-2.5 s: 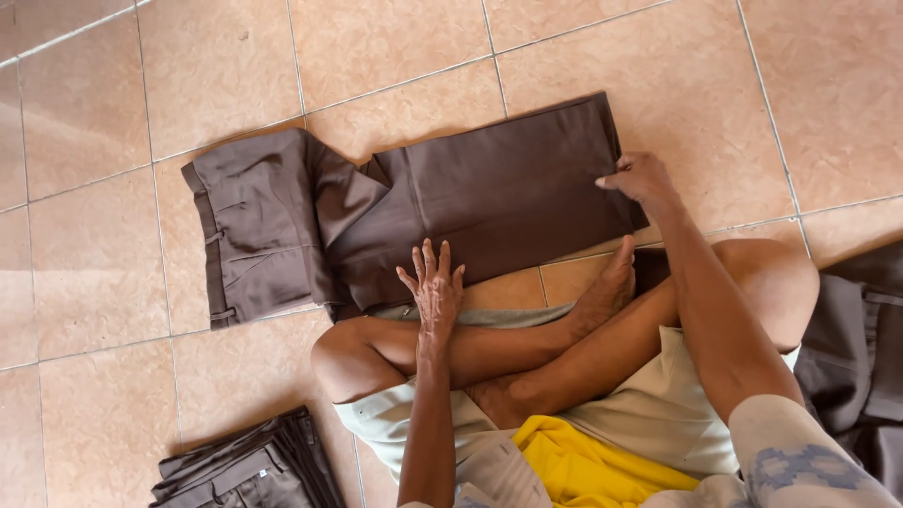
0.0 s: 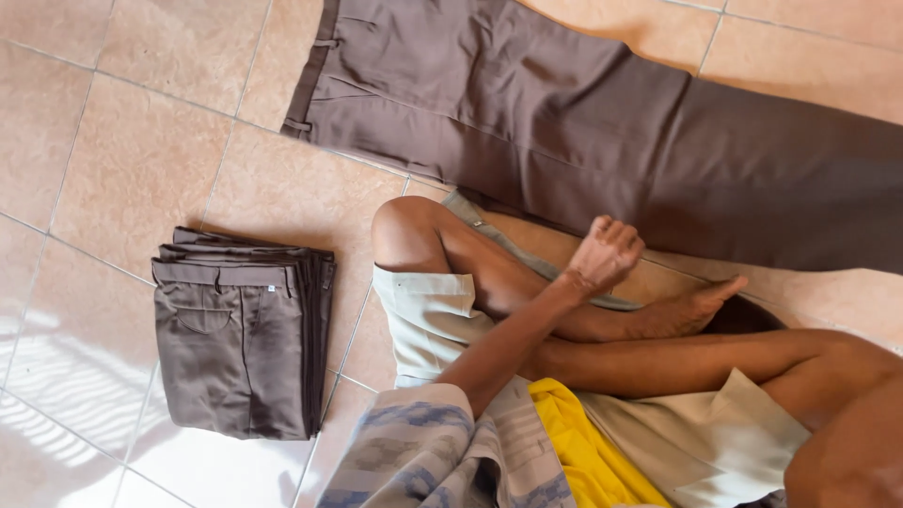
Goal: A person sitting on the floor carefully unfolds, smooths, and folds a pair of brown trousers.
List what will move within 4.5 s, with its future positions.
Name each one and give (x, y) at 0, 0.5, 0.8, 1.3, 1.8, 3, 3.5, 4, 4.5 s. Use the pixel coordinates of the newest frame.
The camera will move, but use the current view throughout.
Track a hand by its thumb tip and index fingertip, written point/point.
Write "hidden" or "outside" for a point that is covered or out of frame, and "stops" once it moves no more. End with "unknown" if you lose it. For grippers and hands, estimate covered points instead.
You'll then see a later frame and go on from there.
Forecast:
brown trousers: hidden hidden (486, 120) (511, 121) (578, 121) (627, 132) (631, 131) (640, 128) (621, 127)
left hand: (628, 250)/(632, 249) (689, 271)/(674, 264) (649, 274)/(662, 255) (656, 283)/(659, 259) (587, 166)/(570, 133) (615, 188)/(619, 160) (628, 192)/(633, 163) (638, 193)/(647, 162) (637, 189)/(645, 157)

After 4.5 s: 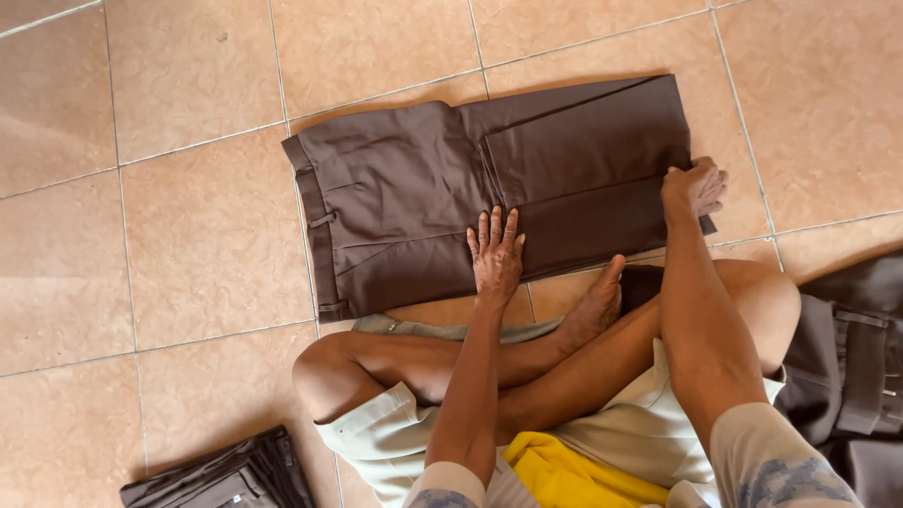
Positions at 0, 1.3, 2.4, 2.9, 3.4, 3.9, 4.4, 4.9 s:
brown trousers: (487, 190) (510, 183) (567, 130) (548, 164) (468, 178) (464, 178) (463, 180) (476, 181)
left hand: (524, 236)/(515, 210) (358, 268)/(339, 262) (636, 95)/(610, 78) (469, 221)/(454, 221) (399, 249)/(391, 253) (389, 255)/(389, 259) (392, 255)/(390, 259) (400, 253)/(394, 258)
right hand: (674, 167)/(698, 166) (485, 235)/(509, 204) (530, 240)/(530, 233) (491, 265)/(487, 258) (561, 209)/(584, 195) (561, 199)/(572, 194) (563, 211)/(573, 202) (584, 218)/(603, 216)

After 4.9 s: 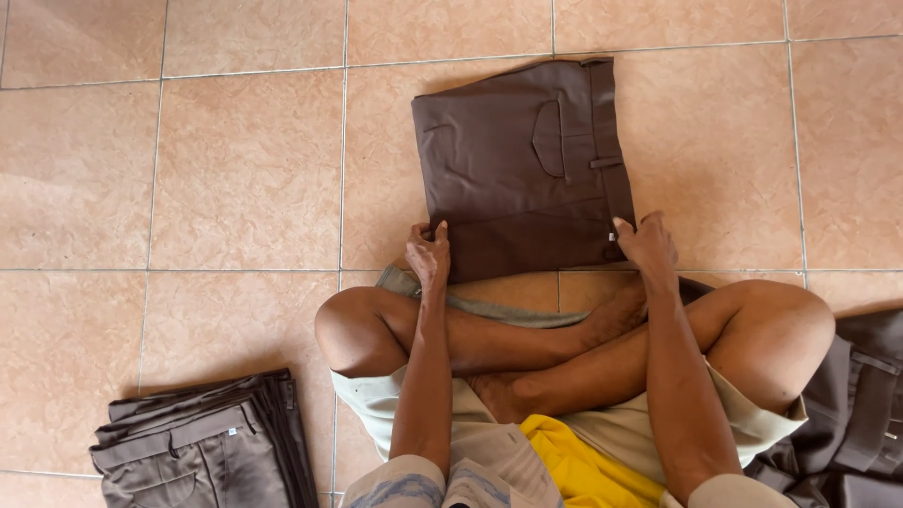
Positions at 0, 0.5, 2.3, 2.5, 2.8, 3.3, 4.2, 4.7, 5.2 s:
brown trousers: (522, 169) (549, 187) (453, 313) (314, 371) outside outside stops
brown trousers: hidden hidden hidden hidden hidden hidden outside outside (837, 354)
left hand: (439, 224)/(431, 228) (516, 282)/(506, 293) (372, 369)/(357, 353) outside outside outside (537, 316)/(534, 294) (543, 317)/(539, 298) (642, 367)/(617, 310)
right hand: (625, 225)/(643, 227) (637, 192)/(671, 169) unknown

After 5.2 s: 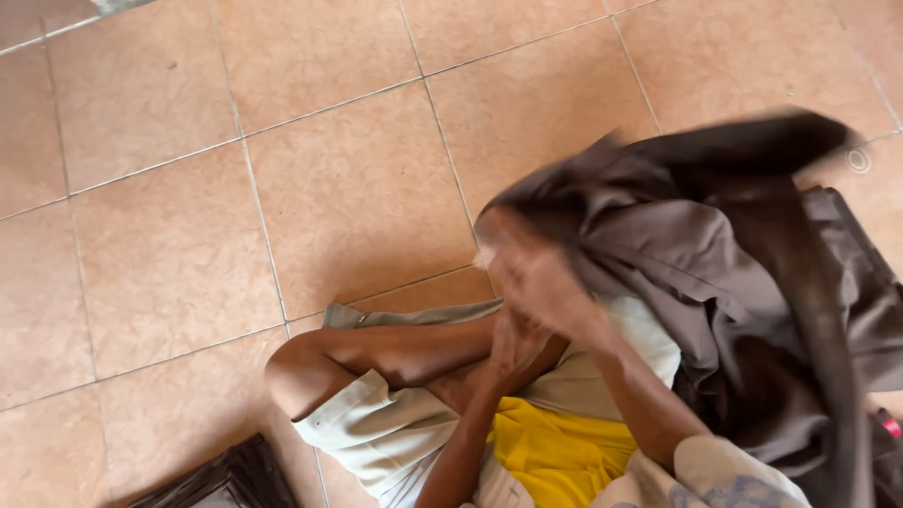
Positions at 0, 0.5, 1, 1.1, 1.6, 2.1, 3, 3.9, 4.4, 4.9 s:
brown trousers: (691, 247) (665, 276) (556, 242) (531, 252) (561, 270) (517, 288) (450, 191) (436, 220) (439, 231) (437, 236)
left hand: (555, 320)/(519, 274) (553, 263)/(539, 293) (392, 263)/(399, 267) (414, 285)/(408, 290) (578, 322)/(551, 296) (479, 379)/(436, 363) (319, 304)/(305, 273) (457, 277)/(456, 267) (487, 323)/(467, 303) (442, 228)/(437, 231)
right hand: (514, 266)/(504, 229) (753, 400)/(783, 377) (659, 275)/(667, 245) (581, 329)/(611, 264) (641, 397)/(643, 378) (473, 181)/(502, 180) (489, 240)/(519, 217) (519, 185)/(541, 197) (499, 234)/(505, 233) (517, 284)/(539, 282)

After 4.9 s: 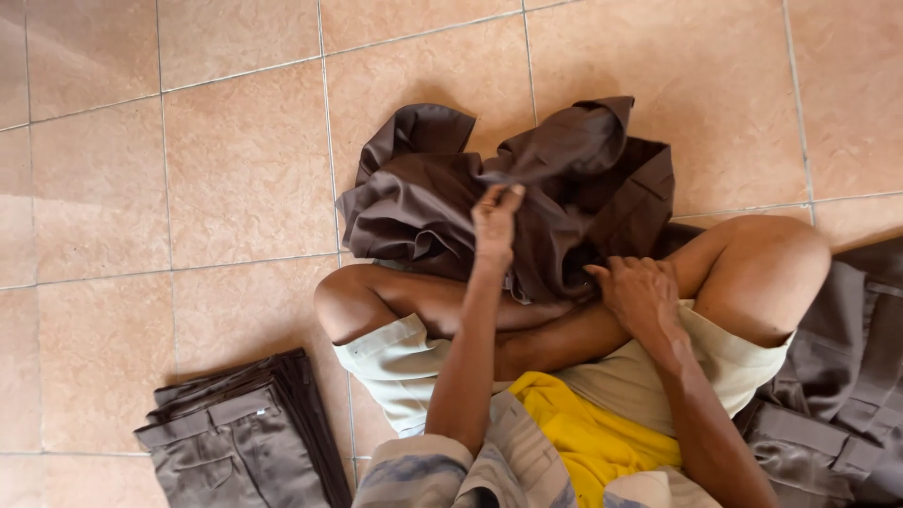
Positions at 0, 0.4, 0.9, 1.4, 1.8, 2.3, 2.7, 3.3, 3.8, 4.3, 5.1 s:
brown trousers: (515, 198) (509, 199) (514, 200) (508, 201) (503, 203) (493, 199) (494, 198) (483, 194) (487, 192) (501, 225) (488, 238)
left hand: (522, 191)/(517, 192) (510, 211)/(509, 211) (536, 249)/(510, 226) (598, 309)/(588, 257) (571, 303)/(570, 274) (494, 254)/(493, 250) (418, 234)/(427, 237) (504, 227)/(496, 230) (490, 215)/(485, 238) (608, 258)/(610, 226) (593, 279)/(591, 258)
right hand: (588, 268)/(613, 271) (591, 224)/(569, 228) (622, 260)/(623, 234) (605, 296)/(597, 279) (585, 290)/(591, 265) (647, 180)/(651, 154) (635, 194)/(648, 185) (622, 136)/(603, 96) (630, 171)/(630, 149) (631, 290)/(655, 252) (613, 252)/(612, 224)

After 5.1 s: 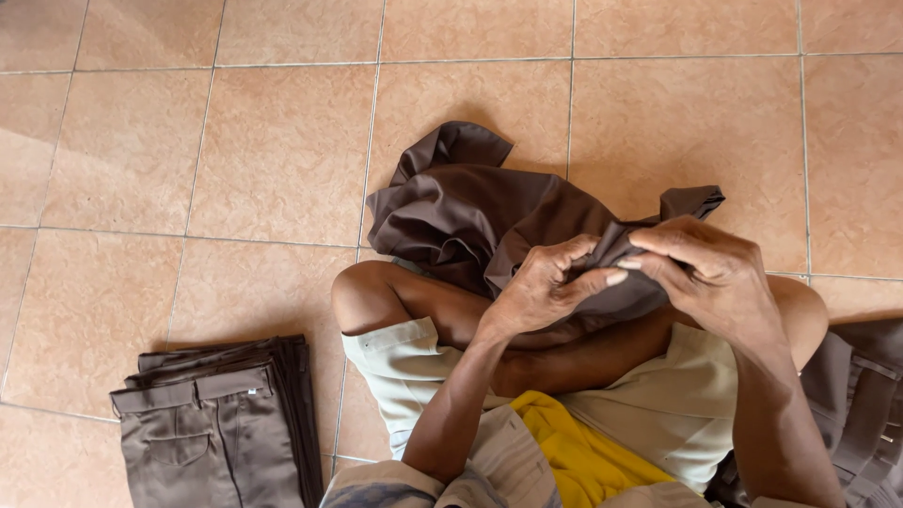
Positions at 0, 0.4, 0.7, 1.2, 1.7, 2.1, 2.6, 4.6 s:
brown trousers: (522, 233) (511, 226) (558, 191) (636, 151) (624, 180) (630, 163) (640, 156) (520, 131)
left hand: (616, 280)/(616, 261) (650, 216)/(630, 222) (674, 157)/(656, 150) (414, 178)/(418, 189) (419, 217)/(422, 231) (438, 150)/(434, 164) (414, 157)/(412, 168) (406, 141)/(401, 130)
right hand: (634, 261)/(638, 234) (534, 310)/(561, 320) (613, 234)/(636, 231) (702, 217)/(699, 186) (693, 239)/(691, 224) (573, 237)/(583, 231) (667, 225)/(666, 221) (690, 150)/(697, 131)

